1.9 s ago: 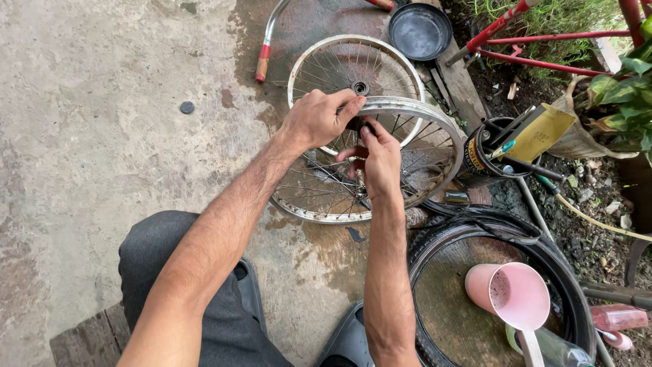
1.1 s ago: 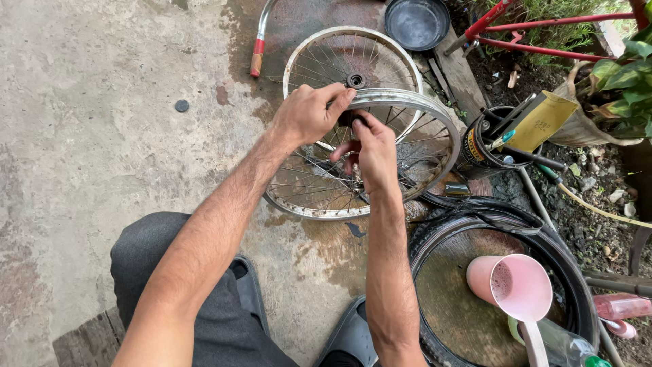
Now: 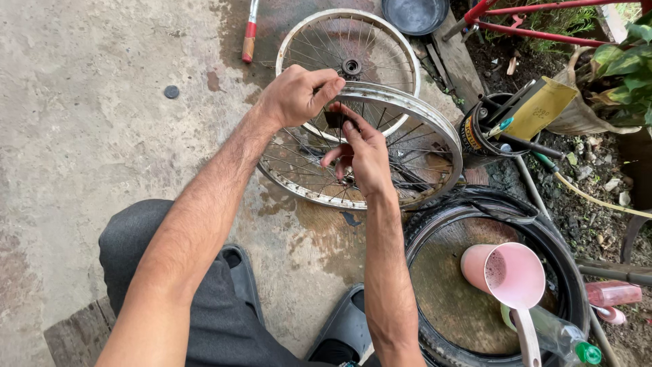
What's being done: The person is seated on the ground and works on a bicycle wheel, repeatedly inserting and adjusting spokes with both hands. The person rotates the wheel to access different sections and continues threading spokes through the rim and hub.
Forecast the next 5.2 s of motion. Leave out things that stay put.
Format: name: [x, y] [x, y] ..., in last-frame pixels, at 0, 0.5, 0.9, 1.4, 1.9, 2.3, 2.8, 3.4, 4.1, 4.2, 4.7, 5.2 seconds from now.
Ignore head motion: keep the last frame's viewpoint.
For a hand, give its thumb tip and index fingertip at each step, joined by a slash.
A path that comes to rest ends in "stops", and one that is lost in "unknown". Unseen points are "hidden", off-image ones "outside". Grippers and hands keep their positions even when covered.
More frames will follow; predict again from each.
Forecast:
silver spoked bicycle wheel: [359, 148] [353, 141] [350, 140] [339, 143] [324, 149] [336, 143] [345, 137] [358, 133] [360, 135] [359, 135] [362, 135] [367, 136]
small dark sandpaper piece: [335, 118] [334, 106] [333, 105] [355, 119] [345, 122] [344, 121] [356, 114] [349, 118] [348, 126] [351, 137] [351, 132] [349, 123]
left hand: [337, 85]/[330, 94] [335, 77]/[331, 86] [335, 74]/[331, 84] [334, 66]/[327, 85] [323, 75]/[325, 93] [344, 69]/[339, 84] [360, 57]/[346, 82] [342, 71]/[338, 84] [328, 75]/[328, 84] [327, 75]/[326, 86] [331, 77]/[323, 83] [338, 85]/[328, 92]
right hand: [350, 130]/[338, 114] [340, 120]/[343, 94] [345, 114]/[337, 97] [362, 112]/[365, 103] [346, 123]/[351, 110] [348, 90]/[354, 93] [359, 93]/[366, 101] [348, 102]/[352, 102] [343, 105]/[345, 105] [346, 115]/[347, 114] [344, 110]/[345, 110] [346, 106]/[347, 107]

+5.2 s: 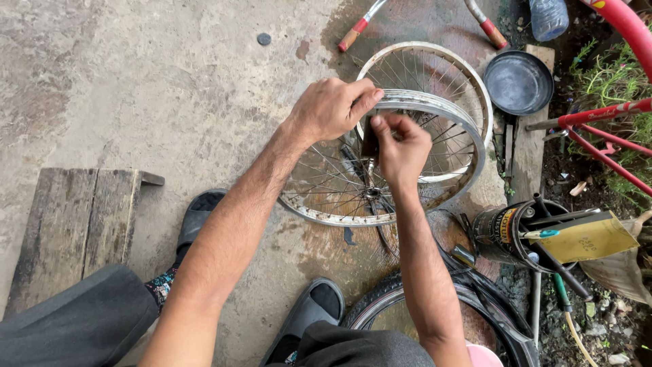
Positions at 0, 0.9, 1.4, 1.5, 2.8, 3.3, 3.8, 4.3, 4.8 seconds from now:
silver spoked bicycle wheel: [378, 160] [381, 156] [375, 154] [370, 154] [333, 140] [328, 134] [329, 137] [327, 136] [334, 138]
small dark sandpaper piece: [370, 140] [374, 144] [370, 144] [371, 136] [370, 128] [364, 129] [357, 144] stops
left hand: [377, 99]/[368, 102] [380, 94]/[370, 102] [376, 95]/[367, 100] [374, 93]/[363, 101] [371, 85]/[359, 97] [367, 85]/[356, 99] [366, 88]/[358, 100] [364, 86]/[354, 102] [366, 95]/[357, 106]
right hand: [375, 123]/[376, 125] [382, 119]/[378, 119] [376, 124]/[377, 122] [379, 120]/[378, 124] [366, 118]/[369, 124] [366, 121]/[364, 130] [362, 129]/[361, 138] [355, 128]/[360, 136] [367, 120]/[370, 127]

